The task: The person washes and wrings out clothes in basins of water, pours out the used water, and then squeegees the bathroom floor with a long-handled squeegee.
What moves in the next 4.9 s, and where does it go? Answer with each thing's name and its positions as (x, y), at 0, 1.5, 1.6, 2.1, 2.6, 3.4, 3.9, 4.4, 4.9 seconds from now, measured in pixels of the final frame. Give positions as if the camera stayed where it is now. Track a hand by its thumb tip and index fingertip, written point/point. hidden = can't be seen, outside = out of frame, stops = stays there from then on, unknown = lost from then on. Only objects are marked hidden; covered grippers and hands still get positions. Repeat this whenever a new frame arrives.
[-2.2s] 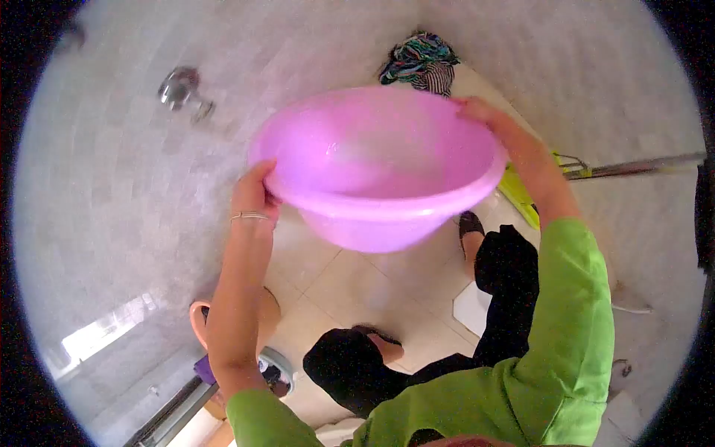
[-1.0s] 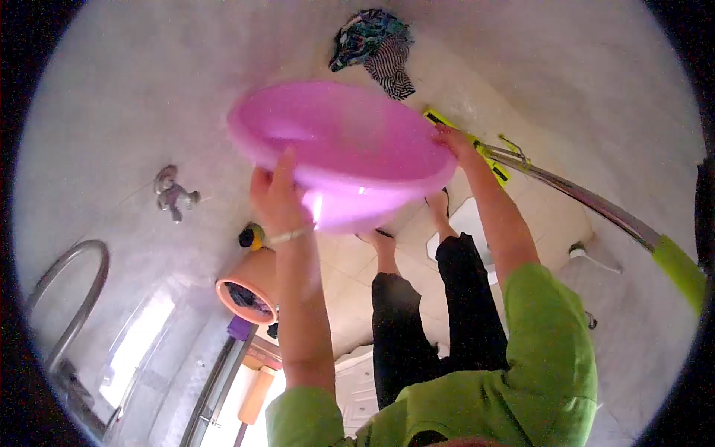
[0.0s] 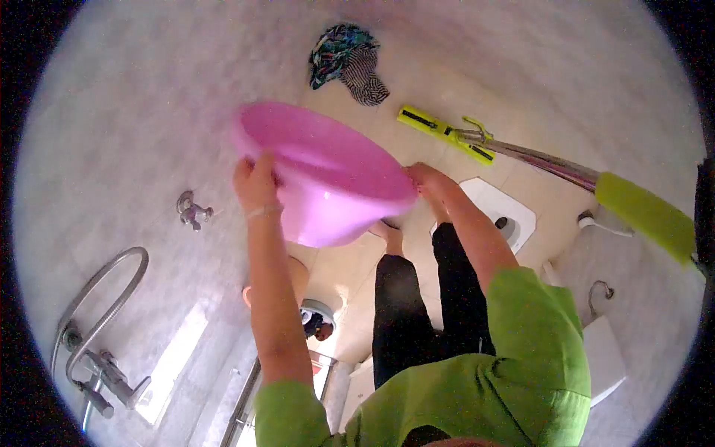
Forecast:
pink plastic basin: (324, 173) (314, 214) (310, 214) (320, 182) (320, 174) stops
orange bucket with grey handle: (277, 284) (277, 284) (277, 284) (277, 284) (277, 284) (279, 289) (293, 286) (327, 258) (313, 274)
dark garment with blue and brown stripes: hidden hidden hidden (264, 299) (264, 299) (265, 295) (274, 294) (300, 269) (287, 292)
mauve garment: hidden (282, 311) (282, 311) (282, 311) (282, 311) (284, 306) (294, 307) (325, 280) (310, 292)
left hand: (268, 149)/(268, 163) (315, 258)/(311, 256) (324, 256)/(320, 253) (354, 218)/(358, 216) (314, 317)/(319, 313) (288, 318)/(291, 315) (304, 316)/(306, 311) (346, 298)/(351, 288) (350, 316)/(350, 310)
right hand: (407, 182)/(404, 172) (573, 183)/(578, 172) (548, 194)/(555, 184) (441, 223)/(447, 212) (330, 291)/(331, 281) (286, 291)/(289, 285) (302, 284)/(305, 278) (323, 241)/(327, 232) (313, 323)/(309, 312)

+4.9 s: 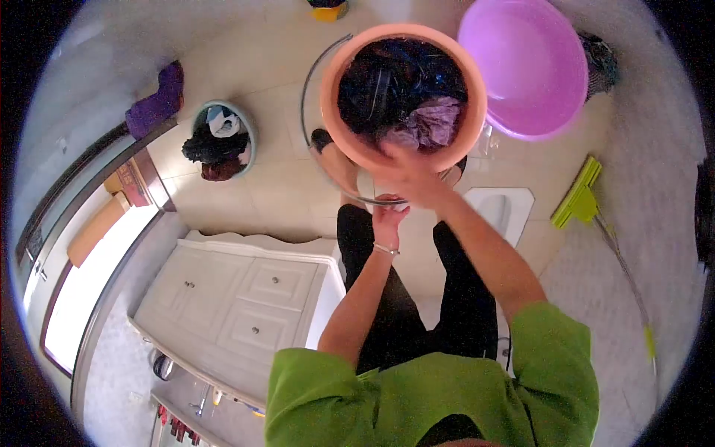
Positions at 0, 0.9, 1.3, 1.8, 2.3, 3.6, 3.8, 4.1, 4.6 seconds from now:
orange bucket with grey handle: (403, 101) (459, 92) (517, 114) (512, 114) (539, 130) (546, 107) (524, 129) (438, 113) (285, 87)
dark garment with blue and brown stripes: (397, 78) (449, 72) (493, 85) (480, 80) (517, 65) (507, 33) stops
mauve garment: (428, 125) (473, 123) (513, 139) (514, 123) (524, 121) (537, 82) stops
left hand: (393, 205)/(394, 196) (380, 127)/(376, 122) (424, 117)/(432, 119) (472, 91)/(472, 96) (557, 92)/(541, 102) (632, 172)/(622, 172) (603, 179)/(594, 174) (413, 228)/(405, 189) (269, 192)/(251, 189)
right hand: (382, 174)/(385, 146) (463, 164)/(469, 152) (513, 179)/(504, 171) (503, 155)/(527, 123) (542, 153)/(538, 136) (505, 149)/(495, 139) (510, 170)/(498, 154) (476, 170)/(466, 156) (351, 108)/(358, 99)

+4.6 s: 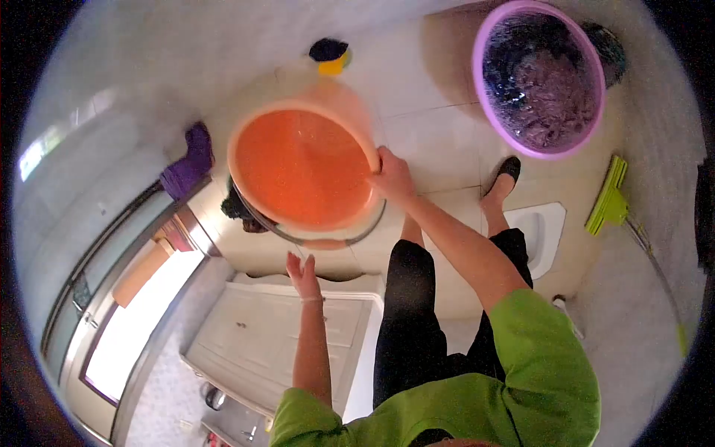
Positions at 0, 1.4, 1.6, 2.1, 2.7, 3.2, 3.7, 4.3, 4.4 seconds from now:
orange bucket with grey handle: (305, 164) (300, 155) (299, 157) (297, 154) (263, 225) stops
black socks: (327, 49) (409, 38) (420, 40) stops
green soap dish with yellow and white soap: (333, 64) (333, 64) (333, 64) (360, 68) hidden hidden hidden hidden hidden
left hand: (308, 256)/(291, 251) (304, 214)/(295, 213) stops
right hand: (372, 175)/(377, 163) (404, 35)/(401, 24) (354, 54)/(357, 45) (377, 64)/(378, 60) (642, 404)/(658, 364) unknown

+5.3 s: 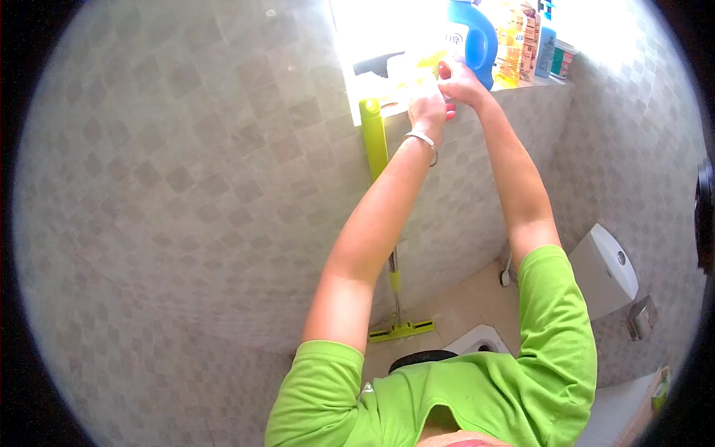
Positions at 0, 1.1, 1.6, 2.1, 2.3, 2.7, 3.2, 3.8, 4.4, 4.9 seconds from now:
left hand: (424, 80)/(436, 86) (444, 90)/(443, 90) (465, 184)/(449, 163) (340, 403)/(328, 395) outside outside outside outside outside (377, 441)/outside
right hand: (429, 84)/(434, 69) (491, 81)/(510, 79) (458, 194)/(457, 186) (394, 268)/(390, 251) (374, 350)/(369, 329) (398, 410)/(403, 405) (382, 417)/(387, 412) (392, 420)/(389, 413) outside/(267, 441) (315, 430)/(304, 423)

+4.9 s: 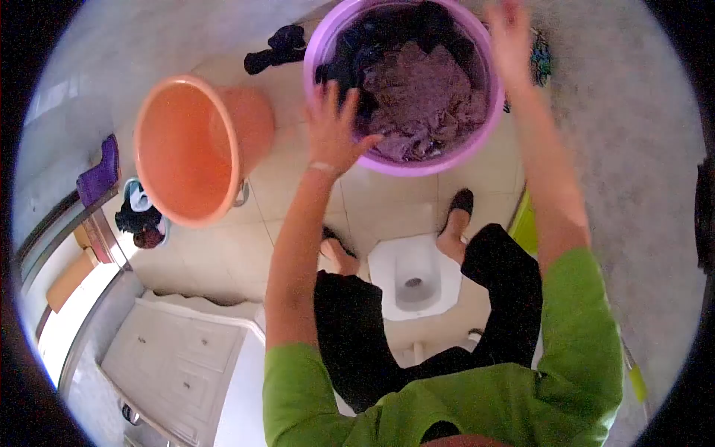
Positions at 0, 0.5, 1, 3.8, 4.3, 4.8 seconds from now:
dark garment with blue and brown stripes: (341, 69) (341, 69) (364, 71) (404, 81) (379, 95) (392, 85)
mauve garment: (422, 101) (398, 107) (421, 114) (387, 141) stops
left hand: (375, 136)/(350, 90) (372, 106)/(385, 82) (379, 115)/(378, 98) (285, 15)/outside (390, 83)/(408, 89) (407, 73)/(415, 99)
right hand: (502, 2)/outside (394, 114)/(403, 88) (437, 74)/(443, 56) (532, 55)/(518, 48) (395, 64)/(409, 78) (428, 68)/(430, 81)

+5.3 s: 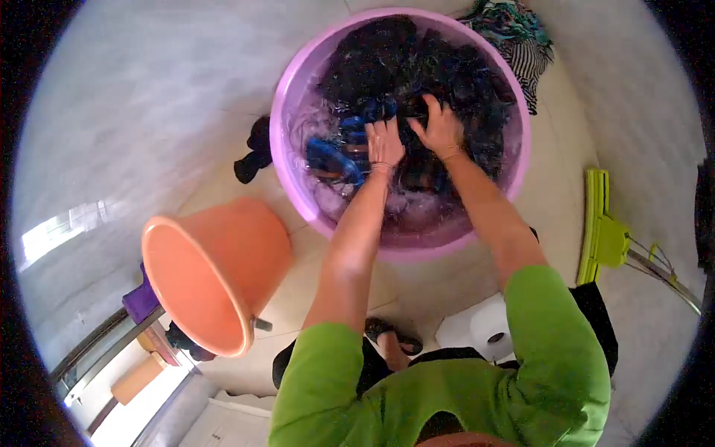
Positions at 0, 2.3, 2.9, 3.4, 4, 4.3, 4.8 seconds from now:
dark garment with blue and brown stripes: (385, 140) hidden (419, 169) (500, 215) (502, 183) (528, 190) (469, 219)

